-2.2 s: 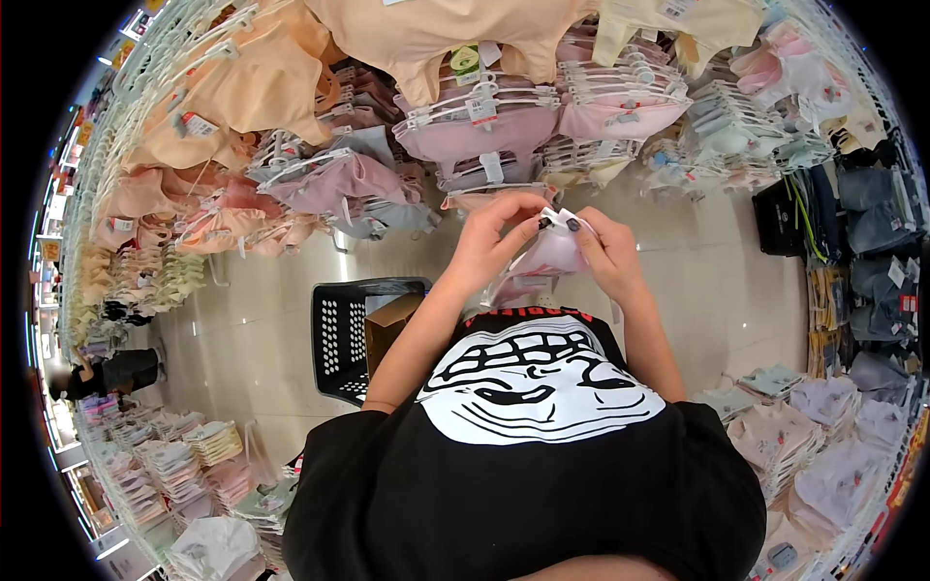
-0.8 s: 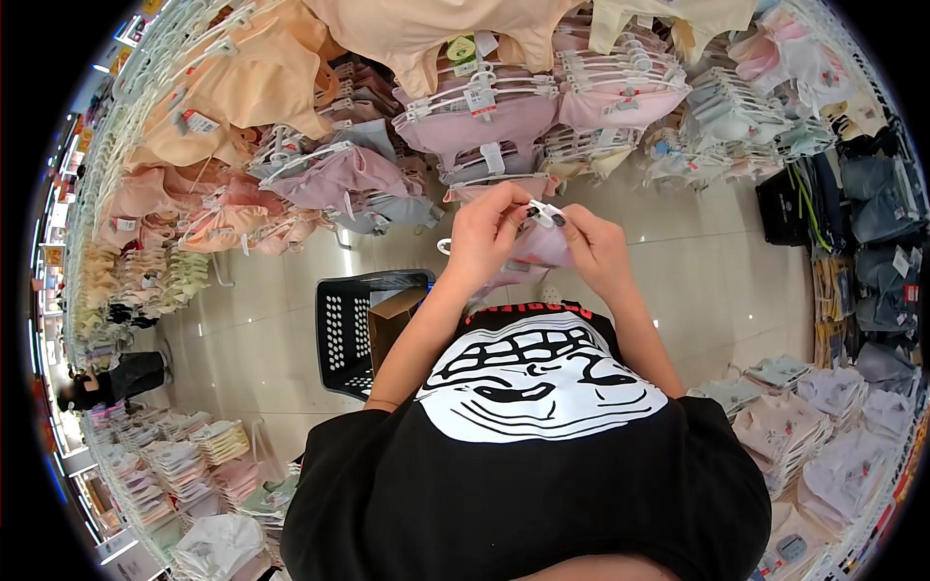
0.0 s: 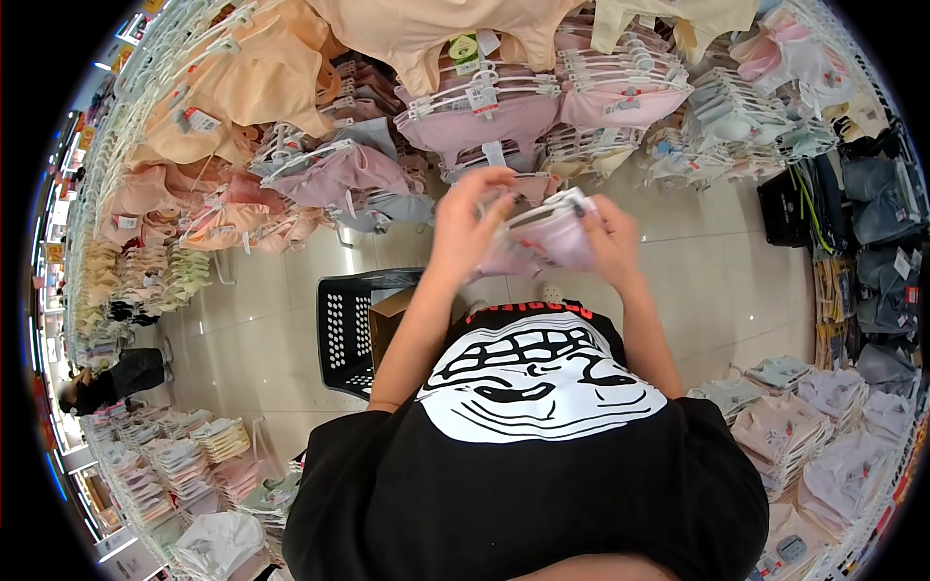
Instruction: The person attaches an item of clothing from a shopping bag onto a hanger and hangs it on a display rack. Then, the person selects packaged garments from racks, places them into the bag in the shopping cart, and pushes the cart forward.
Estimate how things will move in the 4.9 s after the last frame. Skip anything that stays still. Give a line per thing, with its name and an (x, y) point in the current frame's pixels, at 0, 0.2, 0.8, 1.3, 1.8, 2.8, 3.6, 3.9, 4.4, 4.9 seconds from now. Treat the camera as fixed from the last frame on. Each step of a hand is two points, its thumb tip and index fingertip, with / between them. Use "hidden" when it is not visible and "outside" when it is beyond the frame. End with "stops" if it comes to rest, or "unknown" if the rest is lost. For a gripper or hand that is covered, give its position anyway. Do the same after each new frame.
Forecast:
pink bra top on white clip hanger: (541, 240) (545, 224) (552, 221) (547, 249) (550, 226) (710, 254) (797, 159) (791, 152) (780, 117) (760, 117)
left hand: (507, 197)/(508, 180) (430, 176)/(433, 163) (463, 202)/(459, 185) (460, 196)/(466, 186) (464, 208)/(468, 192) (684, 193)/(687, 189) (773, 117)/(775, 112) (772, 114)/(774, 108) (767, 89)/(764, 81) (747, 113)/(741, 106)
right hand: (581, 214)/(578, 208) (651, 192)/(638, 184) (646, 204)/(636, 190) (638, 214)/(613, 208) (647, 224)/(640, 215) (765, 269)/(758, 261) (820, 192)/(817, 190) (810, 181)/(808, 180) (804, 146)/(797, 138) (778, 123)/(773, 121)

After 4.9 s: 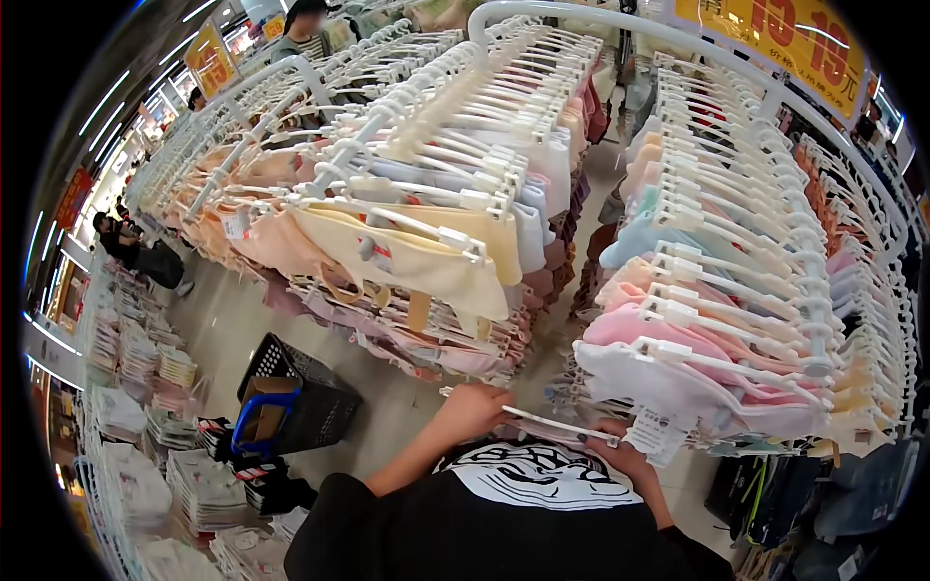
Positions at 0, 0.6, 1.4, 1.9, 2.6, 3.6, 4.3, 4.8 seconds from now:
pink bra top on white clip hanger: (545, 427) (482, 406) (620, 486) (627, 505) (633, 506) (606, 487) (599, 475) (586, 476)
left hand: (512, 417)/(503, 407) (442, 387)/(440, 373) (596, 454)/(613, 445) (604, 496)/(624, 483) (613, 482)/(641, 478) (575, 464)/(593, 456) (568, 455)/(585, 446) (560, 456)/(576, 450)
right hand: (585, 443)/(587, 434) (613, 435)/(606, 407) (596, 414)/(588, 404) (669, 458)/(679, 428) (728, 475)/(726, 468) (658, 433)/(675, 421) (698, 449)/(701, 443) (685, 419)/(687, 406)

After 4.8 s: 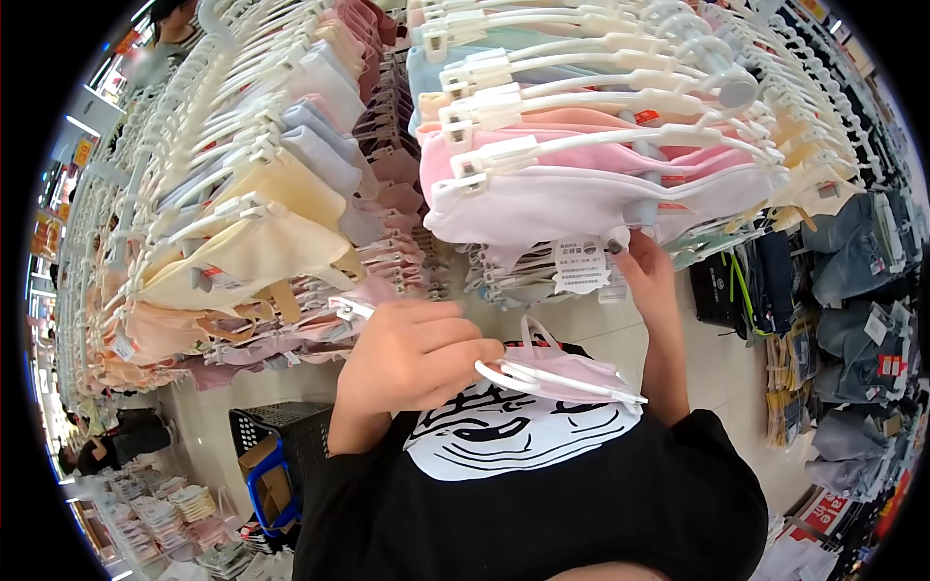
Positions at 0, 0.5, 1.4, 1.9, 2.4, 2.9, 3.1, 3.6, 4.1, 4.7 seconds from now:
pink bra top on white clip hanger: (523, 369) (452, 358) (381, 350) (384, 350) (393, 356) (401, 365) (397, 369) (390, 369) (392, 362) (380, 344)
left hand: (480, 362)/(490, 347) (415, 362)/(419, 351) (374, 372)/(369, 362) (371, 370)/(375, 362) (378, 376)/(382, 367) (391, 386)/(391, 377) (387, 388)/(389, 383) (380, 393)/(383, 385) (386, 387)/(387, 381) (368, 335)/(352, 332)
right hand: (615, 245)/(611, 231) (636, 247)/(628, 239) (624, 197)/(621, 219) (580, 150)/(618, 185) (592, 139)/(605, 186) (484, 127)/(518, 68) (477, 137)/(511, 89) (508, 146)/(530, 121) (691, 197)/(669, 134) (720, 120)/(724, 61)

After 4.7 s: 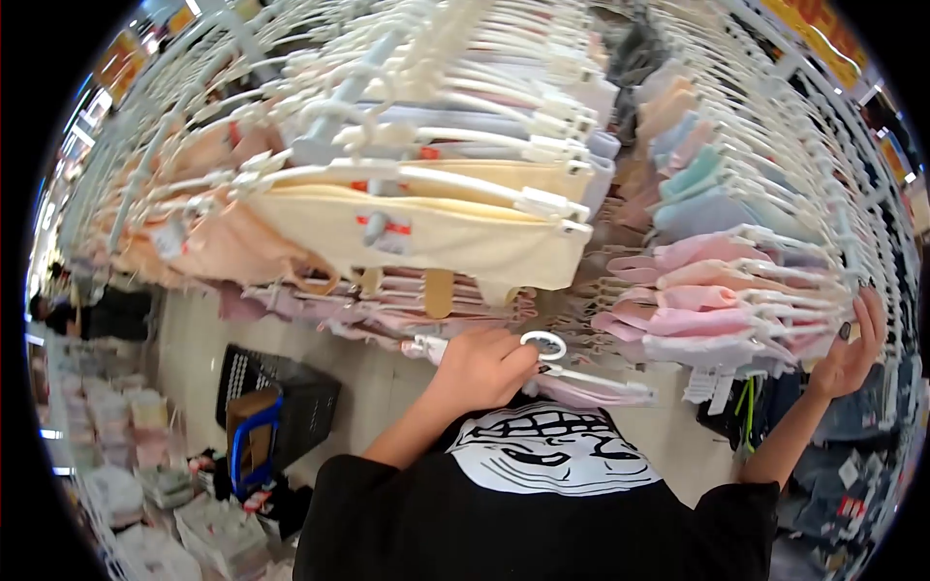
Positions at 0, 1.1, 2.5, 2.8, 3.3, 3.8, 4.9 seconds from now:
pink bra top on white clip hanger: (545, 381) (442, 335) (636, 415) (649, 418) (659, 424) (685, 474) (654, 307)
left hand: (531, 367)/(520, 360) (386, 263)/(366, 287) (635, 385)/(631, 343) (654, 382)/(658, 338) (656, 365)/(657, 358) (703, 439)/(718, 433) (673, 206)/(667, 201)
right hand: (845, 330)/(861, 297) (842, 308)/(847, 288) (781, 383)/(793, 371) (770, 385)/(770, 377) (753, 406)/(758, 392) (816, 366)/(828, 319) (776, 337)/(775, 313)

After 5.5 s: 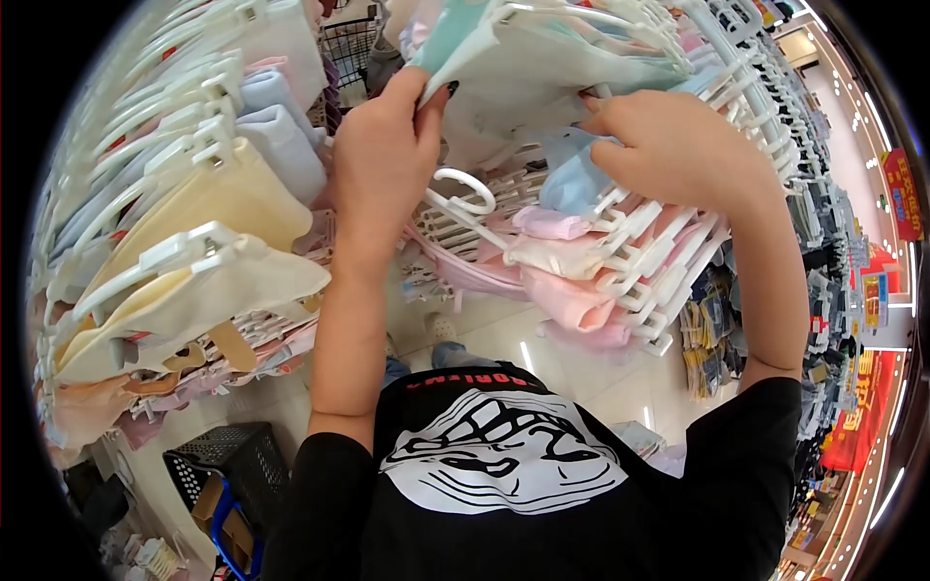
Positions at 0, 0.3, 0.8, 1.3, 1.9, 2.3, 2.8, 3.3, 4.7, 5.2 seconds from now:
pink bra top on white clip hanger: (453, 254) (458, 256) (459, 307) (369, 323) (412, 350) (668, 316) (673, 230) (570, 218) (636, 212) (636, 212)
left hand: (442, 92)/(424, 98) (440, 91)/(426, 93) (506, 200)/(496, 189) (454, 355)/(445, 333) (596, 401)/(591, 393) (754, 268)/(761, 267) (752, 175)/(741, 177) (724, 241)/(744, 206) (741, 62)/outside (683, 23)/outside
right hand: (612, 146)/(611, 130) (612, 146)/(618, 128) (630, 104)/(621, 101) (640, 281)/(664, 198) (517, 280)/(501, 246) (519, 351)/(502, 330) (507, 364)/(494, 355) (563, 333)/(563, 321) (509, 370)/(497, 367) (506, 375)/(491, 373)

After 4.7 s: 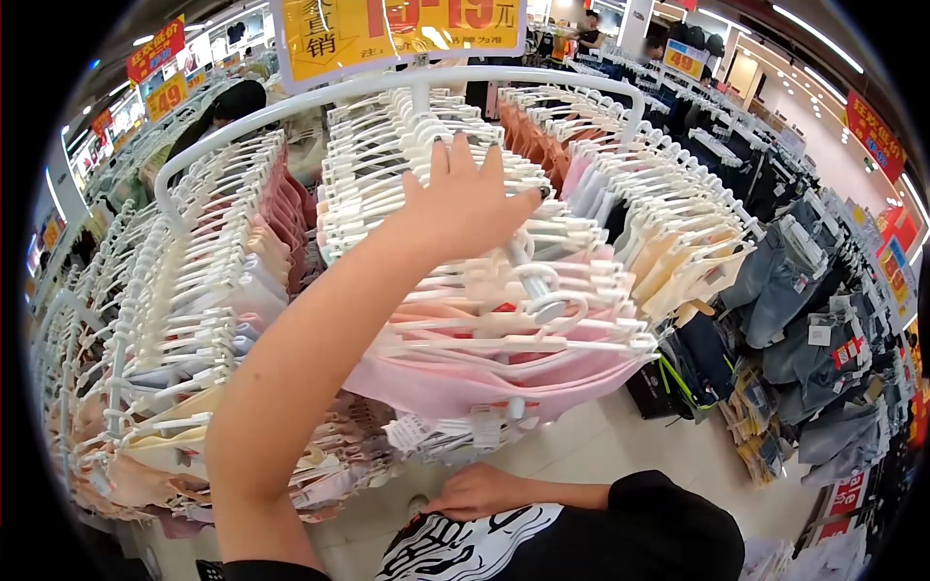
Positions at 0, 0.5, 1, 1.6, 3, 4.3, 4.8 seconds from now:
left hand: (536, 202)/(486, 152) (512, 182)/(477, 158) (473, 146)/(432, 111) (466, 148)/(446, 116) (469, 156)/(476, 145) (511, 172)/(525, 144) (516, 174)/(493, 170)
right hand: (446, 513)/(428, 509) (442, 516)/(423, 513) (457, 508)/(440, 501) (455, 520)/(440, 513) (489, 536)/(467, 526) (524, 534)/(500, 516) (529, 536)/(506, 517)

